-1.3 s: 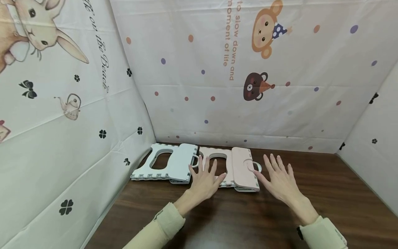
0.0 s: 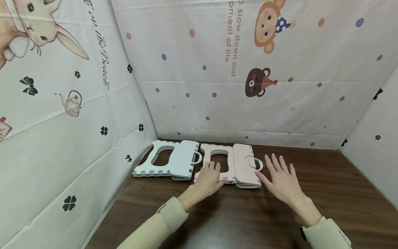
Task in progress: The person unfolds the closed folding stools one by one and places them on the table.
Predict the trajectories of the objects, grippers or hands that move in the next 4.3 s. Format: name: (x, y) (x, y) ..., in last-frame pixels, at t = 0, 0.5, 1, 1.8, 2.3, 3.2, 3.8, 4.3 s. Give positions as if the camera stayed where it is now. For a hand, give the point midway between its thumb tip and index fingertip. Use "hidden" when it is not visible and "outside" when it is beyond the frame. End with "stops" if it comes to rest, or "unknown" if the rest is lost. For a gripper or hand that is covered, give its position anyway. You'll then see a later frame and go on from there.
pink and blue folding stool: (232, 165) (232, 165) (232, 164) (244, 153) (259, 148) (288, 143) (298, 142) (302, 146)
left hand: (224, 174) (227, 184) (227, 181) (240, 173) (258, 169) (295, 166) (306, 165) (311, 169)
right hand: (265, 166) (265, 163) (269, 161) (287, 154) (300, 146) (322, 134) (334, 134) (337, 133)

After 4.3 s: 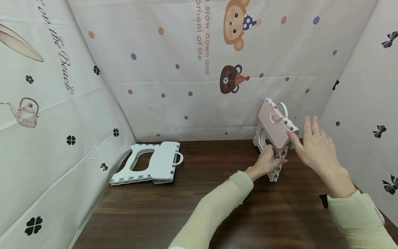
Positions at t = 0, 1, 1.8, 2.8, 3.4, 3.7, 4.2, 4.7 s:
left hand: (284, 158) (280, 161) (257, 154) (282, 160) (283, 159) (279, 161) (273, 161) (272, 161)
right hand: (303, 123) (290, 112) (292, 112) unknown

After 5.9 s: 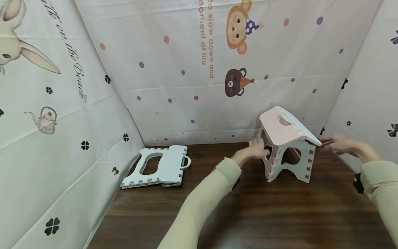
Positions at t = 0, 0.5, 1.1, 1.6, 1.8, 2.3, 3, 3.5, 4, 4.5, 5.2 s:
light blue folding stool: (158, 166) (158, 166) (158, 166) (158, 166) (158, 166) (158, 166) (158, 166) (158, 165) (158, 166) (158, 165) (164, 158)
left hand: (270, 141) (286, 127) (286, 128) (287, 131) (286, 131) (244, 134) (171, 158) (154, 177) (153, 183) (154, 183) (157, 177)

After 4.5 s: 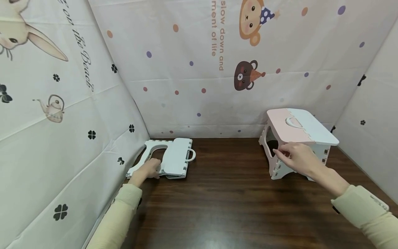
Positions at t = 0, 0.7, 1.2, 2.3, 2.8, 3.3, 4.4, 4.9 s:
light blue folding stool: (164, 158) (170, 152) (176, 149) (190, 143) (199, 143) (210, 141) (229, 141) (229, 141)
left hand: (159, 175) (163, 170) (169, 167) (185, 163) (196, 162) (211, 160) (232, 159) (225, 163)
right hand: (281, 156) (280, 154) (283, 152) (287, 144) (286, 139) (285, 137) (238, 114) (229, 115)

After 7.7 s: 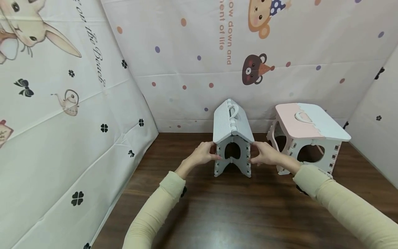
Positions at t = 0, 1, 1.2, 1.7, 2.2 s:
left hand: (222, 156) (215, 120) (224, 119) (227, 123) unknown
right hand: (251, 152) (255, 120) (244, 120) (241, 121) unknown

